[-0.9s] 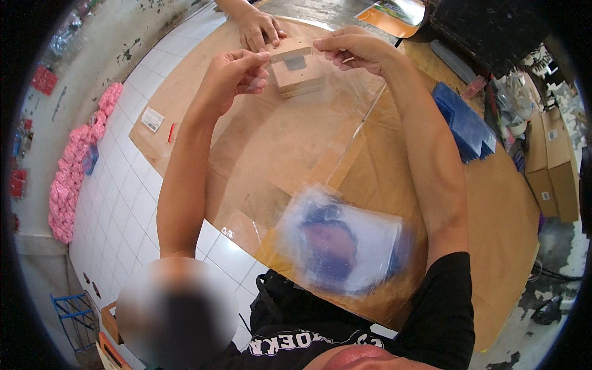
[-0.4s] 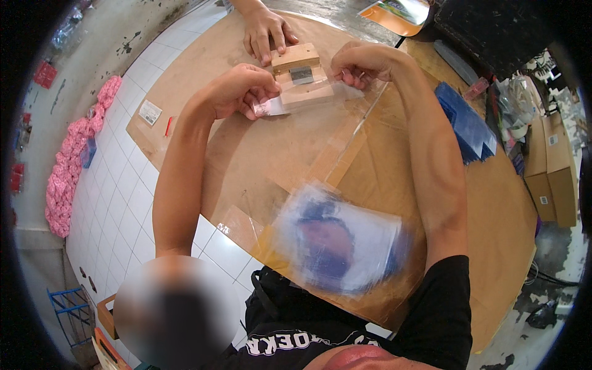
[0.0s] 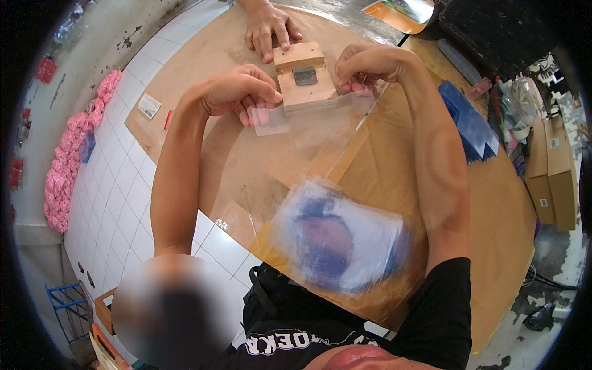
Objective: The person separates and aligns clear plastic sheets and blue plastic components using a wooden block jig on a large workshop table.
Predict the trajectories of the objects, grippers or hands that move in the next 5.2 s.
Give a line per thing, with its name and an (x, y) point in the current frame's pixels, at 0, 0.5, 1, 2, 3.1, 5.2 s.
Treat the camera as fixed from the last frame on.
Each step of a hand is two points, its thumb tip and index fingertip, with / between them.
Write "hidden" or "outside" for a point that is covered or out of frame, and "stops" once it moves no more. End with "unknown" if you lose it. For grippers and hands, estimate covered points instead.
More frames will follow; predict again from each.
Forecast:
clear plastic sheet: (312, 105) (304, 97) (309, 96) (309, 96) (308, 96) (304, 89)
left hand: (278, 95)/(271, 106) (270, 80)/(262, 91) (277, 77)/(273, 89) (278, 78)/(273, 89) (272, 76)/(271, 86) (202, 57)/(181, 54)
right hand: (341, 80)/(349, 88) (329, 68)/(341, 80) (330, 70)/(336, 78) (332, 69)/(333, 75) (331, 65)/(332, 73) (420, 166)/(421, 163)

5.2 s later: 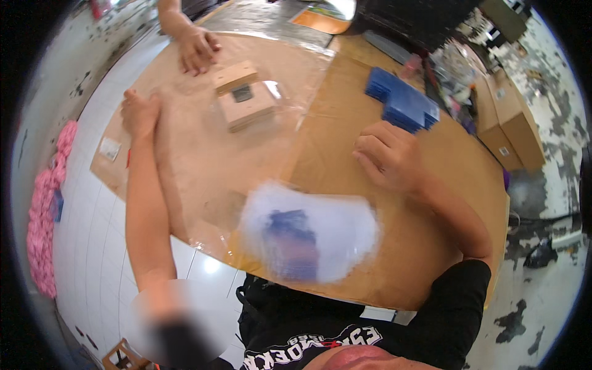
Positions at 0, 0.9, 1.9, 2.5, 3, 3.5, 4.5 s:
thin bunch of blue plastic cutouts: hidden hidden (411, 100) (411, 100) (408, 99) (408, 99) (387, 138)
left hand: (154, 91)/(134, 91) (153, 92)/(136, 92) (154, 91)/(137, 87) (156, 92)/(142, 90) (154, 92)/(141, 90) (155, 92)/(142, 89) (377, 140)/(357, 77)
right hand: (366, 149)/(366, 146) (404, 128)/(416, 100) (416, 114)/(416, 109) (419, 112)/(420, 108) (412, 118)/(416, 112) (414, 117)/(416, 113) (418, 178)/(423, 171)

